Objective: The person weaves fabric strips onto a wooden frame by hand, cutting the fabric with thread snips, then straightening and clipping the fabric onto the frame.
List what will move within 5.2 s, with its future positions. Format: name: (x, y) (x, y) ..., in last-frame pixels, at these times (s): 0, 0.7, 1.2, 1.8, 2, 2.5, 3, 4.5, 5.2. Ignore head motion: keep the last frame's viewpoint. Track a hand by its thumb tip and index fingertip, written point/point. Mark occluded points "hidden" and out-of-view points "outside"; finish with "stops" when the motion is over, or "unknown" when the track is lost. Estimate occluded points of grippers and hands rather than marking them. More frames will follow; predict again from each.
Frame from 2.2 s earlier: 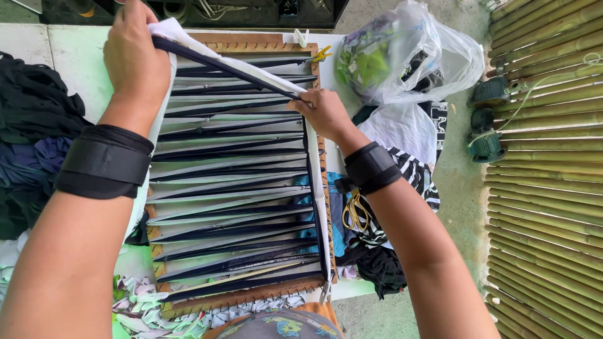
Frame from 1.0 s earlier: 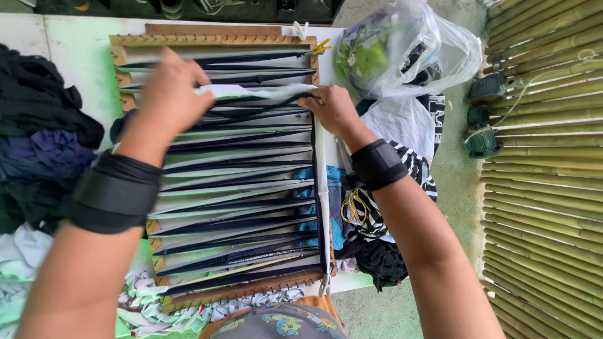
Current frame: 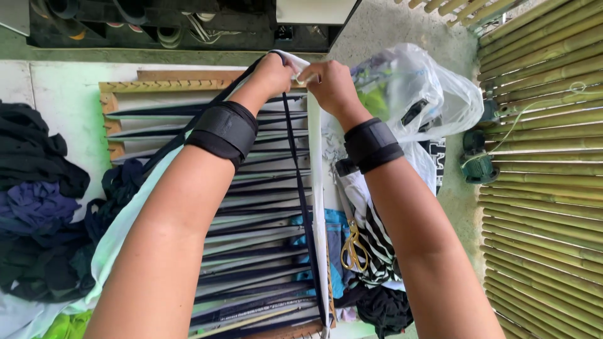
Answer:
long white fabric strip: (298, 66) (296, 69) (296, 51) (278, 73) (275, 68) (283, 56) (283, 74) (274, 76) (203, 139)
long navy fabric strip: (259, 64) (269, 46) (262, 40) (255, 44) (221, 62) (180, 124) (175, 132) (165, 134) (177, 131)
left hand: (294, 69)/(294, 73) (300, 80)/(295, 85) (297, 56)/(295, 63) (292, 72)/(276, 83) (275, 61)/(278, 63) (290, 71)/(288, 56) (275, 70)/(276, 71) (271, 74)/(276, 75) (281, 115)/(281, 116)
right hand: (310, 84)/(302, 77) (297, 94)/(309, 83) (302, 75)/(297, 73) (295, 72)/(297, 66) (294, 76)/(289, 67) (291, 69)/(297, 55) (289, 73)/(294, 55) (290, 85)/(290, 59) (285, 79)/(294, 62)

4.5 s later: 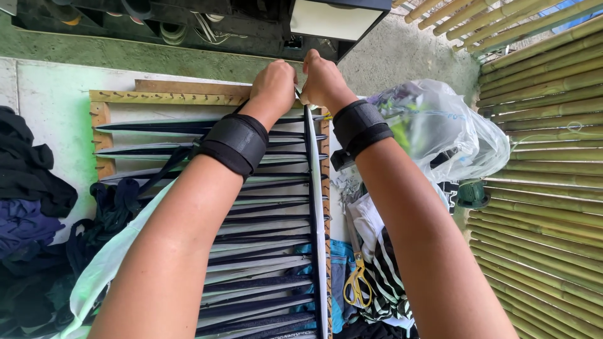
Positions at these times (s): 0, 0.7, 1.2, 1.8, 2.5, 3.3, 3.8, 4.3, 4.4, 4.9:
long white fabric strip: (301, 99) (216, 157) (215, 156) (215, 157) (165, 251) stops
long navy fabric strip: (179, 158) (191, 149) (195, 146) (194, 146) (161, 213) stops
white clothespin: hidden hidden (318, 100) (303, 98) (298, 91) stops
left hand: (287, 84)/(292, 86) (294, 129)/(293, 129) (293, 129)/(291, 130) (293, 131)/(293, 134) (317, 199)/(308, 197) (299, 243)/(295, 242) (302, 257)/(299, 252) (301, 252)/(293, 253) (300, 250)/(292, 250) (246, 184)/(243, 171)
right hand: (305, 98)/(309, 71) (302, 91)/(313, 74) (311, 86)/(329, 87) (295, 89)/(316, 81) (319, 229)/(328, 222) (312, 284)/(318, 279) (310, 313)/(311, 305) (310, 299)/(313, 293) (307, 291)/(311, 284) (298, 260)/(305, 234)

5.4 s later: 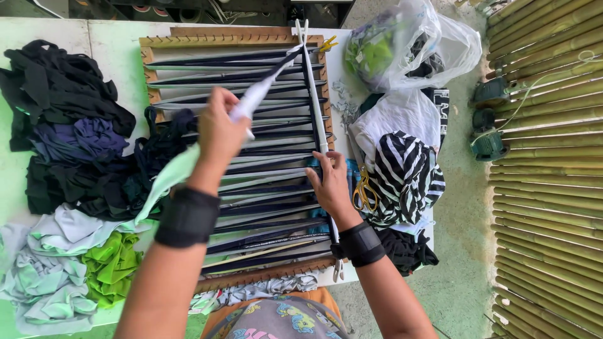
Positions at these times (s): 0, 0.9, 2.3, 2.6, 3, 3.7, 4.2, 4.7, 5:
long white fabric strip: (240, 113) (284, 206) (312, 239) (310, 254) (285, 241) (298, 237) (272, 231) (281, 258) (269, 259)
long navy fabric strip: (193, 121) (249, 192) (297, 234) (294, 237) (305, 246) (306, 242) (308, 255) (313, 279) (314, 270)
left hand: (246, 119)/(233, 103) (168, 188)/(168, 183) (315, 232)/(305, 230) (312, 241)/(306, 241) (302, 254)/(297, 239) (305, 237)/(304, 233) (276, 224)/(278, 222) (301, 255)/(295, 251) (282, 260)/(270, 255)
right hand: (308, 169)/(316, 152) (326, 174)/(330, 169) (332, 213)/(333, 203) (320, 221)/(313, 219) (329, 222)/(324, 221) (327, 231)/(328, 226) (345, 244)/(349, 246) (337, 272)/(338, 268) (364, 244)/(365, 244)

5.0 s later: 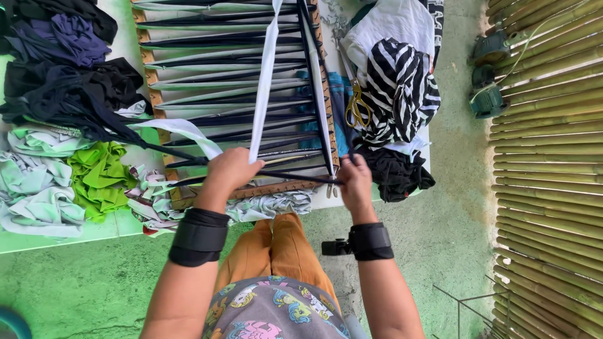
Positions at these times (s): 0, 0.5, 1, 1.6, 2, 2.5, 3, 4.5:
long white fabric strip: (247, 160) (282, 186) (293, 182) (282, 149) (292, 166) (305, 197) (305, 197) (294, 196)
long navy fabric strip: (292, 176) (305, 199) (296, 195) (304, 195) (307, 206) (331, 216) (325, 227) (315, 196)
left hand: (260, 165)/(249, 162) (293, 195)/(293, 178) (290, 144)/(292, 147) (293, 143)/(295, 144) (299, 157)/(304, 160) (319, 194)/(313, 198) (315, 203)/(311, 202) (307, 199)/(306, 197)
right hand: (345, 158)/(346, 159) (309, 162)/(306, 162) (314, 181)/(306, 182) (319, 176)/(317, 162) (328, 199)/(321, 197) (350, 189)/(346, 183) (332, 226)/(326, 218) (321, 191)/(316, 187)

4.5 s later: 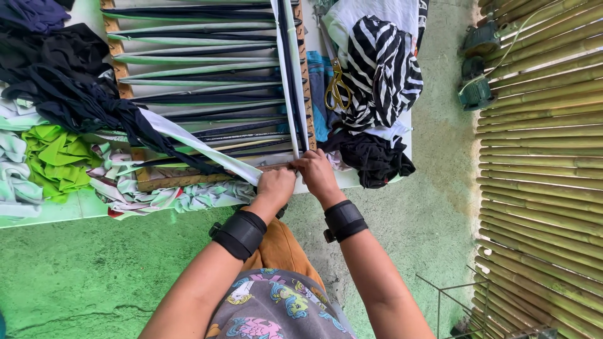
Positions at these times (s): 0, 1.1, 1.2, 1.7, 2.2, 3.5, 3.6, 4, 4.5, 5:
long white fabric strip: (273, 174) (265, 160) (265, 159) (256, 157) (228, 146) (192, 128) stops
long navy fabric strip: (292, 171) (210, 169) (210, 169) (207, 169) (200, 154) stops
white clothespin: hidden (311, 172) (309, 174) (300, 182) (297, 170) (300, 164) stops
bundle of pale gray fabric strips: (221, 195) (221, 195) (221, 195) (221, 195) (221, 195) (240, 195) (243, 198) (268, 134) (227, 101) outside
left hand: (286, 177)/(286, 175) (284, 159)/(284, 161) (284, 158)/(283, 160) (283, 156)/(284, 156) (261, 159)/(266, 152) (242, 197)/(242, 188) (250, 197)/(250, 186) (267, 189)/(258, 141) (253, 121)/(235, 80) (80, 6)/outside
right hand: (299, 167)/(294, 163) (302, 177)/(322, 176) (297, 186)/(318, 190) (299, 193)/(310, 195) (280, 201)/(290, 186) (248, 213)/(252, 181) (243, 209)/(248, 172) (281, 143)/(283, 124) (243, 135)/(237, 91) (240, 101)/(235, 76)

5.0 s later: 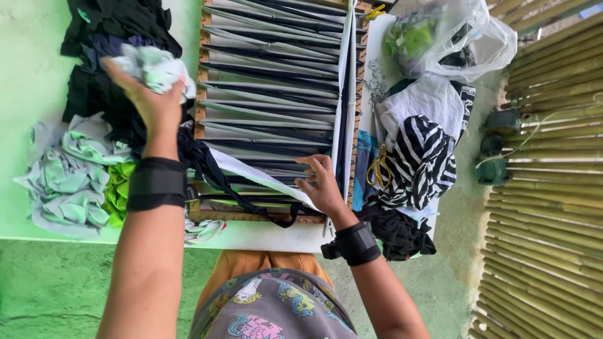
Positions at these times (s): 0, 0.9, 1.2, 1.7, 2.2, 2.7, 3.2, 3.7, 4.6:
long white fabric strip: (264, 179) (286, 181) (276, 165) (264, 174) (281, 160) (270, 82) (271, 98) (275, 98) (286, 119)
long navy fabric strip: (245, 204) (245, 204) (242, 201) (251, 197) (274, 189) (308, 155) (303, 123) (301, 132) (289, 128)
left hand: (180, 82)/(106, 59) (279, 198)/(286, 176) (280, 233)/(277, 213) (255, 212)/(258, 210) (246, 197)/(246, 195) (249, 46)/outside (268, 128)/(268, 126) (290, 128)/(294, 122) (231, 129)/(234, 124)
right hand: (296, 181)/(297, 160) (306, 192)/(312, 186) (307, 181)/(311, 178) (302, 203)/(295, 204) (314, 187)/(325, 190) (317, 175)/(324, 179) (332, 126)/(333, 128) (297, 135)/(299, 116) (340, 120)/(328, 122)

